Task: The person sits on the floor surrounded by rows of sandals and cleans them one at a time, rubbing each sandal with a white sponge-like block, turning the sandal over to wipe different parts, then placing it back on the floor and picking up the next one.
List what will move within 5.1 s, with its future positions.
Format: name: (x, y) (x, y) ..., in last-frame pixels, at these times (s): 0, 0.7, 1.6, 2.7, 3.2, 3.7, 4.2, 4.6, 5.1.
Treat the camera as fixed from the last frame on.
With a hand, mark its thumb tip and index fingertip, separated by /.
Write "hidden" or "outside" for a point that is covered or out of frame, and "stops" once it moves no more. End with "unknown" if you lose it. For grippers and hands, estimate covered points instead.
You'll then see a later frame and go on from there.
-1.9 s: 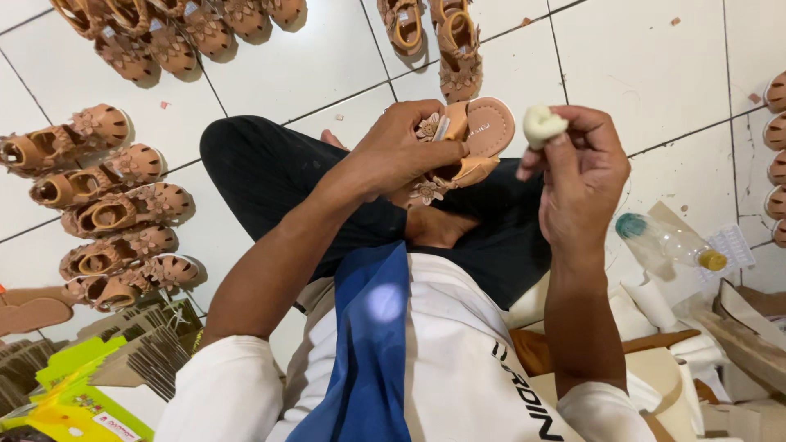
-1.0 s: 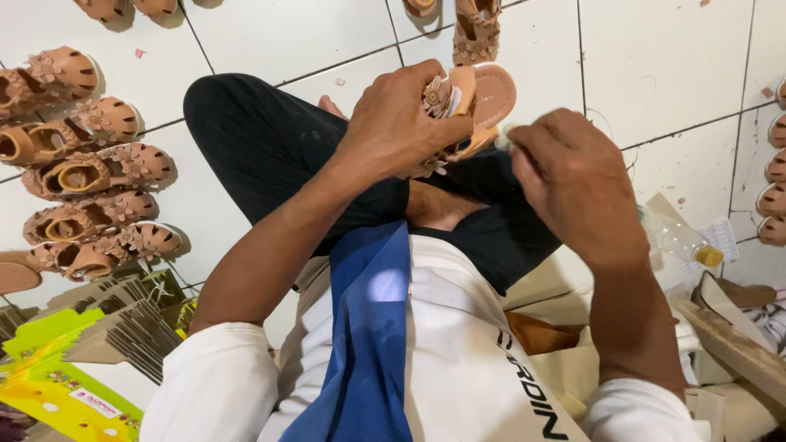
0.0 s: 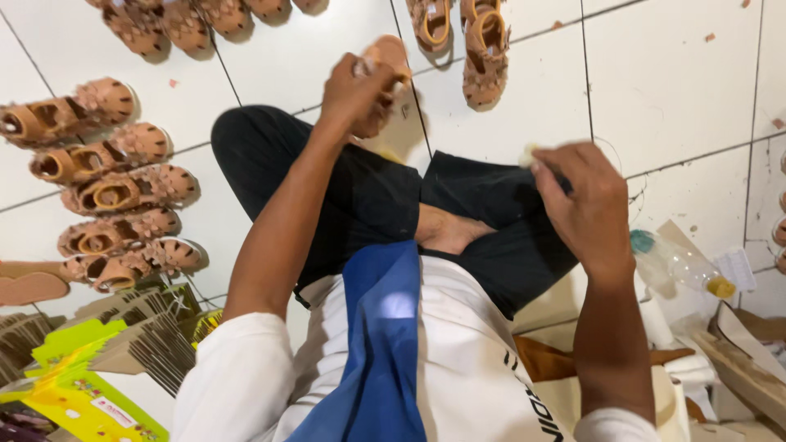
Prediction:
white sponge block: (529, 155) (531, 113) (563, 117) (486, 145) (487, 194) hidden hidden hidden (484, 131)
tan flower sandal: (381, 83) (346, 62) (346, 62) (346, 62) (346, 62) (346, 62) (383, 63) (369, 78) (384, 87)
tan flower sandal: (431, 22) (469, 58) (487, 219) (455, 178) (457, 186) (506, 136) (520, 150) (465, 161) (450, 160)
left hand: (395, 71)/(376, 69) (465, 67)/(457, 68) (485, 205)/(480, 186) (468, 168)/(456, 154) (451, 150)/(456, 169) (462, 123)/(443, 102) (387, 82)/(352, 48) (293, 41)/(351, 10) (354, 67)/(386, 25)
right hand: (535, 166)/(537, 151) (540, 119)/(540, 107) (572, 127)/(575, 104) (506, 165)/(499, 149) (507, 196)/(497, 182) (544, 129)/(535, 116) (556, 127)/(546, 119) (507, 121)/(500, 116) (486, 125)/(479, 124)

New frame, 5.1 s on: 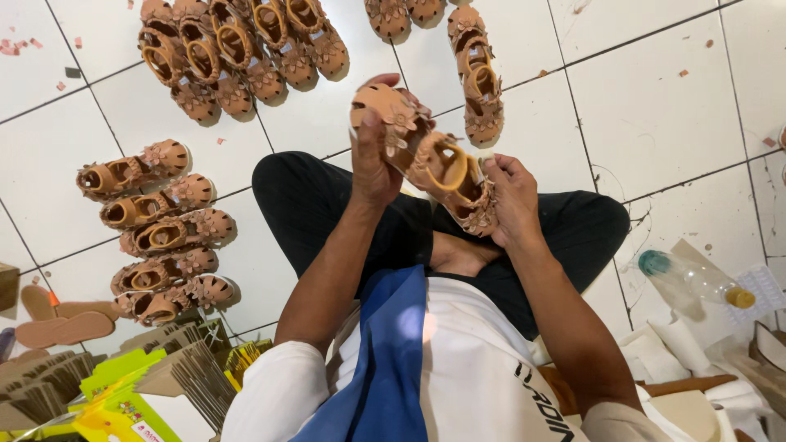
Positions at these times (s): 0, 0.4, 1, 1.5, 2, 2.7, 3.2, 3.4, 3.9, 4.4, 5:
white sponge block: (486, 163) (476, 152) (521, 142) (475, 175) (471, 157) (497, 101) (483, 174) (493, 170) (451, 247) (513, 209) (496, 218)
tan flower sandal: (395, 125) (397, 124) (396, 107) (405, 116) (461, 82) hidden hidden hidden hidden hidden hidden
tan flower sandal: (457, 187) (452, 189) (473, 178) (451, 187) (471, 176) outside stops
tan flower sandal: (483, 107) (483, 107) (483, 107) (483, 107) (482, 104) (482, 100) (472, 159) (482, 148) (472, 207) (465, 259) (471, 260)
left hand: (370, 111)/(395, 80) (383, 124)/(422, 102) (385, 120)/(429, 100) (403, 119)/(424, 109) (422, 100)/(435, 95) (425, 175)/(408, 123) (440, 138)/(456, 142) (452, 148)/(471, 146) (475, 181)/(490, 189) (481, 265)/(480, 240) (485, 263)/(498, 239)
right hand: (488, 158)/(481, 158) (490, 149)/(483, 145) (526, 145)/(522, 138) (487, 172)/(485, 160) (480, 153)/(478, 145) (501, 92)/(498, 94) (488, 173)/(486, 164) (502, 174)/(496, 164) (459, 259)/(455, 240) (523, 219)/(519, 202) (504, 226)/(505, 207)

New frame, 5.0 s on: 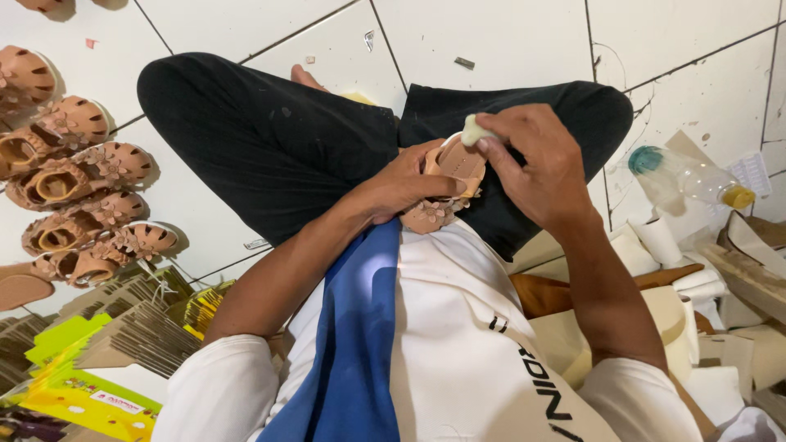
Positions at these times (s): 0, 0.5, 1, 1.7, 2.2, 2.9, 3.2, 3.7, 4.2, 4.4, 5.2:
white sponge block: (474, 131) (451, 120) (496, 109) (450, 111) (505, 77) (458, 42) (467, 154) (489, 152) (503, 186) (524, 110) (474, 162)
tan flower sandal: (445, 184) (431, 158) (425, 132) (419, 157) (370, 49) outside stops
tan flower sandal: outside outside outside outside outside (412, 8) (407, 124) (435, 143) (428, 155) (428, 148) (423, 206)
left hand: (461, 187)/(475, 154) (447, 162)/(465, 133) (439, 131)/(457, 106) (440, 151)/(449, 135) (400, 26)/(395, 9) outside/(360, 9) (381, 42)/(429, 86) (417, 128)/(452, 88) (438, 159)/(458, 119) (441, 163)/(458, 109) (435, 195)/(430, 171)
right hand: (483, 141)/(485, 116) (468, 142)/(456, 123) (518, 122)/(502, 100) (465, 119)/(460, 103) (514, 79)/(516, 64) (471, 34)/(461, 16) (484, 151)/(473, 135) (496, 156)/(494, 148) (519, 193)/(514, 182) (544, 113)/(543, 102) (482, 172)/(484, 152)

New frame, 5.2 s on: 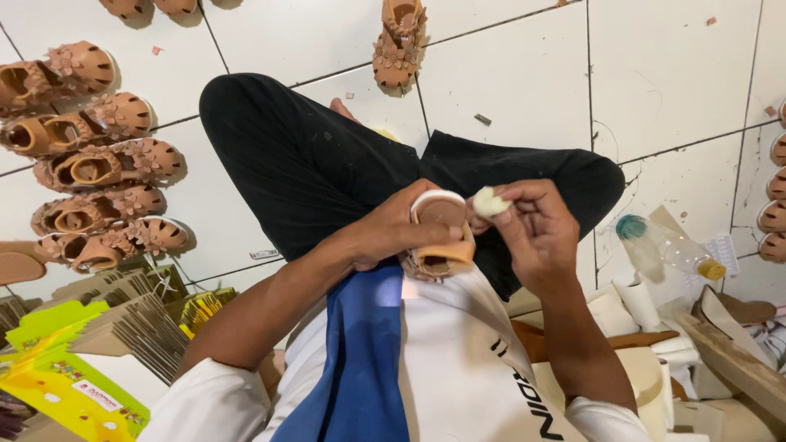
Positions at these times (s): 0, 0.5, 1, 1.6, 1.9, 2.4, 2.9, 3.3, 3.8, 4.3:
white sponge block: (490, 203) (505, 199) (522, 153) (502, 125) (503, 136) (481, 116) (525, 144) (549, 123) (588, 97) (552, 105)
tan flower sandal: (399, 43) (399, 43) (399, 43) (399, 43) (399, 43) (399, 43) (399, 43) (399, 43) (428, 57) (425, 79)
tan flower sandal: (438, 236) (448, 229) (457, 181) (472, 160) (474, 148) (456, 155) (448, 134) (509, 138) (535, 108) (508, 132)
left hand: (451, 227)/(446, 207) (471, 203)/(471, 198) (466, 183)/(464, 153) (490, 159)/(484, 127) (485, 150)/(477, 121) (467, 153)/(457, 120) (426, 89)/(452, 95) (467, 113)/(464, 109) (413, 57)/(399, 34) (364, 20)/(402, 41)
right hand: (496, 212)/(500, 195) (514, 210)/(511, 184) (526, 164)/(533, 137) (507, 139)/(512, 131) (514, 149)/(516, 142) (494, 142)/(492, 126) (539, 152)/(529, 136) (553, 131)/(542, 131) (601, 100)/(590, 94) (564, 105)/(553, 100)

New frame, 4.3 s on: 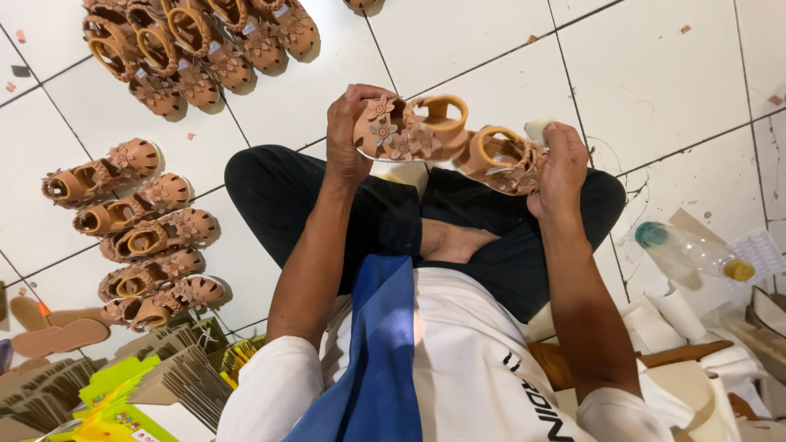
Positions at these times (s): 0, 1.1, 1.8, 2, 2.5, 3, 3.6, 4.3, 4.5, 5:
white sponge block: (539, 130) (459, 149) outside (550, 26) (570, 113) (612, 282) (592, 261) (575, 261) (590, 264) (744, 228)
tan flower sandal: (409, 129) (448, 66) outside outside outside stops
tan flower sandal: (504, 160) (459, 139) (538, 18) outside outside stops
bunch of tan sandals: outside outside outside outside outside outside outside outside (778, 102) (625, 89)
left hand: (352, 90)/(388, 99) (430, 70)/(460, 87) outside (510, 19)/(499, 8) (452, 105)/(443, 81) (499, 118)/(494, 92) outside outside outside (628, 81)/(646, 67)
right hand: (551, 128)/(540, 126) (467, 146)/(469, 137) outside outside (590, 106)/(585, 108) (631, 293)/(628, 289) (604, 259)/(604, 256) (579, 264)/(586, 261) (599, 268)/(601, 267) (760, 233)/(768, 232)

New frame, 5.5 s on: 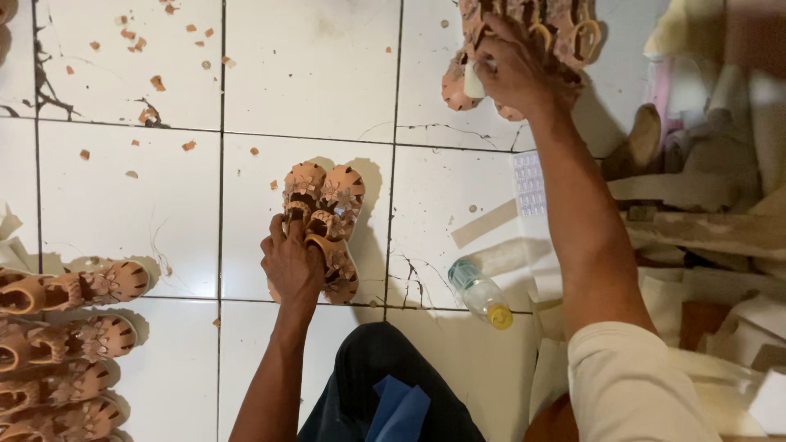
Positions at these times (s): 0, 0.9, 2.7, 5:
white sponge block: (473, 81) (452, 126) (518, 83) (493, 102)
bunch of tan sandals: (318, 230) (310, 232) (179, 393) (179, 393)
bunch of tan sandals: (494, 55) (461, 104) (259, 345) (259, 345)
pair of tan sandals: (570, 43) (570, 43) (556, 39) (508, 60)
left hand: (305, 246)/(302, 222) (296, 250)/(288, 226) (189, 382)/(155, 381) unknown
right hand: (468, 55)/(472, 51) (440, 103)/(443, 101) (515, 61)/(518, 57) (490, 99)/(492, 96)

